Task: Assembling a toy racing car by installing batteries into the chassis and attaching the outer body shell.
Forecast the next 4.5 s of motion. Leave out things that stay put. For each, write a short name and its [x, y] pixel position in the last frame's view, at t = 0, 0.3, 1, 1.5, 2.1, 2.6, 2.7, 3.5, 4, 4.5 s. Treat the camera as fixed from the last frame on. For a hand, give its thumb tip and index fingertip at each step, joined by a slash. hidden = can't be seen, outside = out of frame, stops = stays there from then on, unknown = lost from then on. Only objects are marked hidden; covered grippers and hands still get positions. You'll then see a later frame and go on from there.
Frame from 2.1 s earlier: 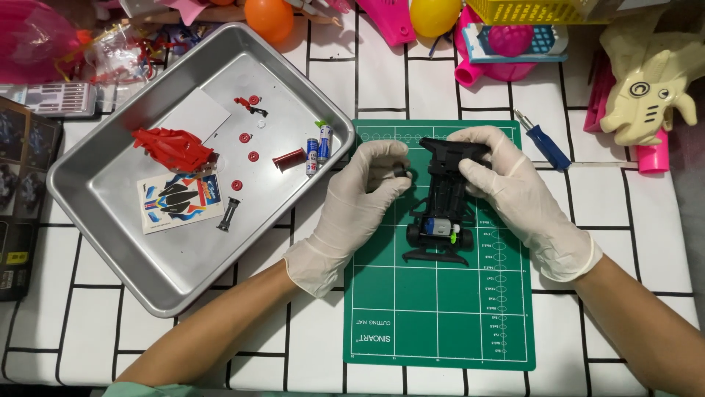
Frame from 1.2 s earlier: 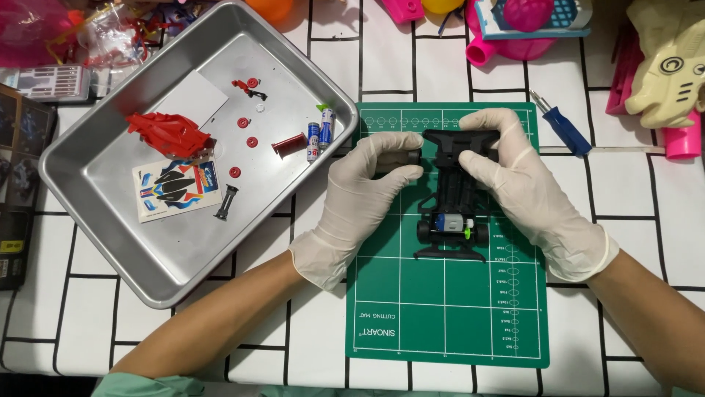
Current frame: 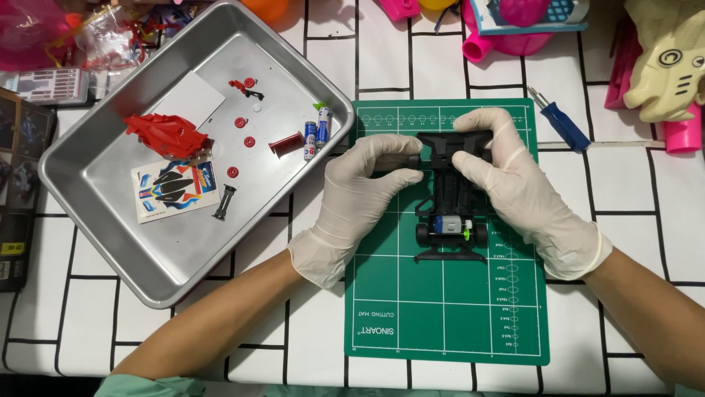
black toy car chassis: [452, 195] [452, 200] [453, 203] [454, 202] [453, 206] [451, 204] [451, 206] stops
small black wheel: [414, 161] [414, 167] [417, 167] [419, 166] [418, 170] [419, 165] [418, 168] [418, 175] stops
left hand: [424, 176]/[414, 147] [424, 180]/[413, 155] [424, 181]/[414, 159] [422, 181]/[413, 157] [422, 186]/[413, 163] [421, 181]/[412, 154] [419, 176]/[416, 159] [421, 189]/[412, 168] [424, 191]/[412, 174] [426, 191]/[415, 166]
right hand: [459, 159]/[459, 128] [458, 159]/[455, 129] [458, 164]/[461, 141] [460, 163]/[465, 143] [457, 165]/[463, 147] [460, 166]/[467, 146] [458, 169]/[464, 147] [457, 174]/[463, 155] stops

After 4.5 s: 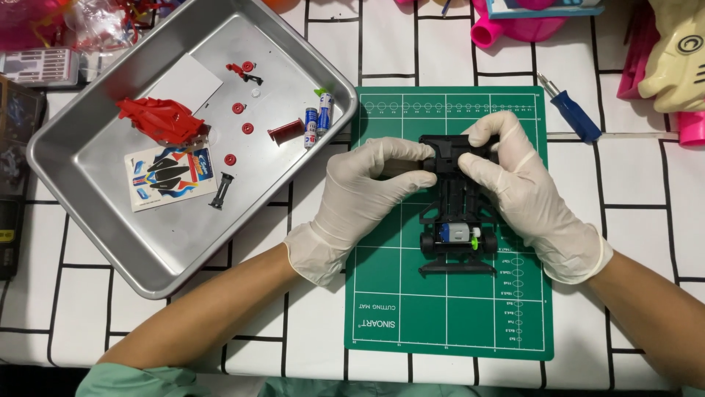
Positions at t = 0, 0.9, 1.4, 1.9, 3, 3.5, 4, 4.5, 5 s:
black toy car chassis: [457, 203] [436, 194] [430, 182] [431, 184] [438, 185] [439, 183] stops
small black wheel: [428, 164] [410, 152] [404, 145] [403, 147] [410, 147] [412, 145] stops
left hand: [435, 181]/[424, 156] [419, 164]/[410, 139] [412, 156]/[403, 132] [413, 157]/[404, 136] [420, 158]/[409, 138] [420, 157]/[410, 133] stops
right hand: [467, 162]/[475, 145] [475, 141]/[453, 133] [457, 155]/[451, 115] [455, 155]/[449, 115] [445, 168]/[453, 108] [439, 161]/[462, 98] stops

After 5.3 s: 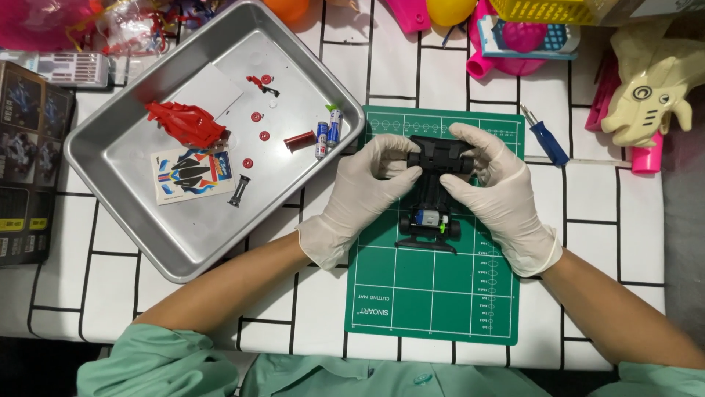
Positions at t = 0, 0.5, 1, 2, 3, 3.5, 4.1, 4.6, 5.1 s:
right hand: [436, 178]/[458, 126] [442, 176]/[463, 125] [454, 166]/[457, 132] [452, 176]/[461, 132] [451, 181]/[461, 134] [456, 173]/[460, 134] [459, 166]/[461, 131] stops

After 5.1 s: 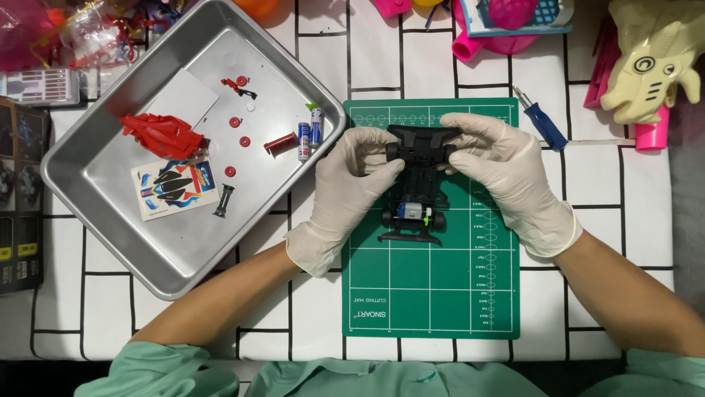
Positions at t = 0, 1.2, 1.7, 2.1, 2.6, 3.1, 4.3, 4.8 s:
black toy car chassis: [418, 183] [419, 185] [422, 186] [423, 187] [423, 191] [422, 193] [423, 202] [423, 202]
left hand: [403, 162]/[390, 141] [404, 164]/[392, 146] [404, 162]/[391, 145] [405, 165]/[390, 141] [402, 168]/[399, 146] [403, 169]/[402, 149] [248, 162]/[242, 161] [215, 182]/[204, 185]
right hand: [444, 160]/[444, 122] [417, 172]/[434, 114] [426, 164]/[438, 118] [427, 166]/[434, 119] [427, 167]/[426, 125] [428, 169]/[427, 129] [452, 161]/[446, 121] [453, 157]/[450, 118]

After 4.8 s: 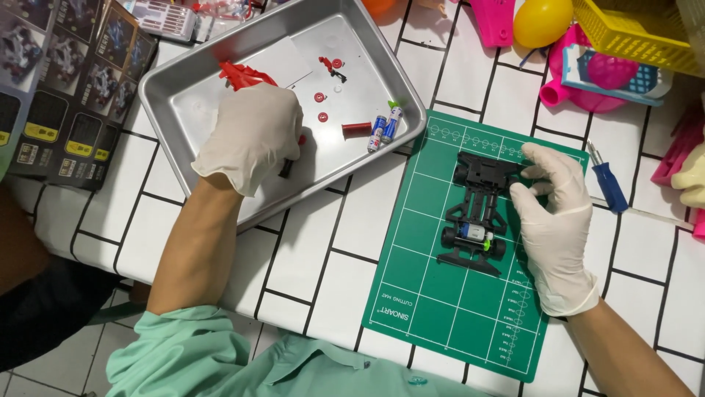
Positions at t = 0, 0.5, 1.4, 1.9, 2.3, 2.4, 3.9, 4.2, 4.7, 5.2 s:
blue and white AA battery: [377, 133] [377, 133] [383, 121] [504, 199] [501, 211] [504, 208] [487, 202] stops
left hand: [284, 145]/[274, 144] [357, 123]/[371, 94] [401, 135]/[424, 105] [514, 203]/[529, 174] [513, 212]/[517, 154] [515, 208]/[517, 156] [472, 216]/[490, 162] [475, 215]/[494, 162] [470, 236]/[480, 216] [473, 234]/[479, 219]
right hand: [516, 186]/[526, 148] [516, 186]/[525, 147] [526, 185]/[541, 146] [512, 205]/[525, 176] [499, 209]/[508, 185] [498, 212]/[505, 192] [493, 216]/[486, 214] [492, 217]/[484, 214] [494, 211]/[488, 208] [494, 209]/[490, 208]

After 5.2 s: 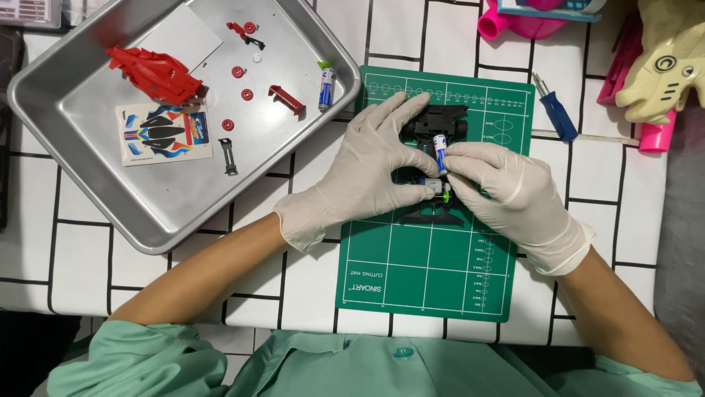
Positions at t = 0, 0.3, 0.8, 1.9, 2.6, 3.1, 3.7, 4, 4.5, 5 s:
blue and white AA battery: [326, 88] [326, 88] [326, 88] [326, 88] [329, 82] [331, 77] [403, 107] [431, 148] [436, 165] [433, 155]
left hand: [434, 193]/[437, 176] [434, 192]/[436, 176] [432, 199]/[425, 172] [434, 197]/[439, 113] [326, 80]/[320, 79] [320, 88]/[313, 77] [393, 121]/[407, 97] [427, 153]/[436, 136] [429, 161]/[425, 156] [405, 126]/[431, 77]
right hand: [450, 164]/[446, 164] [448, 168]/[445, 172] [448, 167]/[442, 168] [466, 156]/[440, 162] [483, 152]/[454, 154] [494, 152]/[461, 147] [500, 146]/[470, 143] [481, 141]/[473, 142] [432, 165]/[443, 154] [439, 160]/[439, 166]

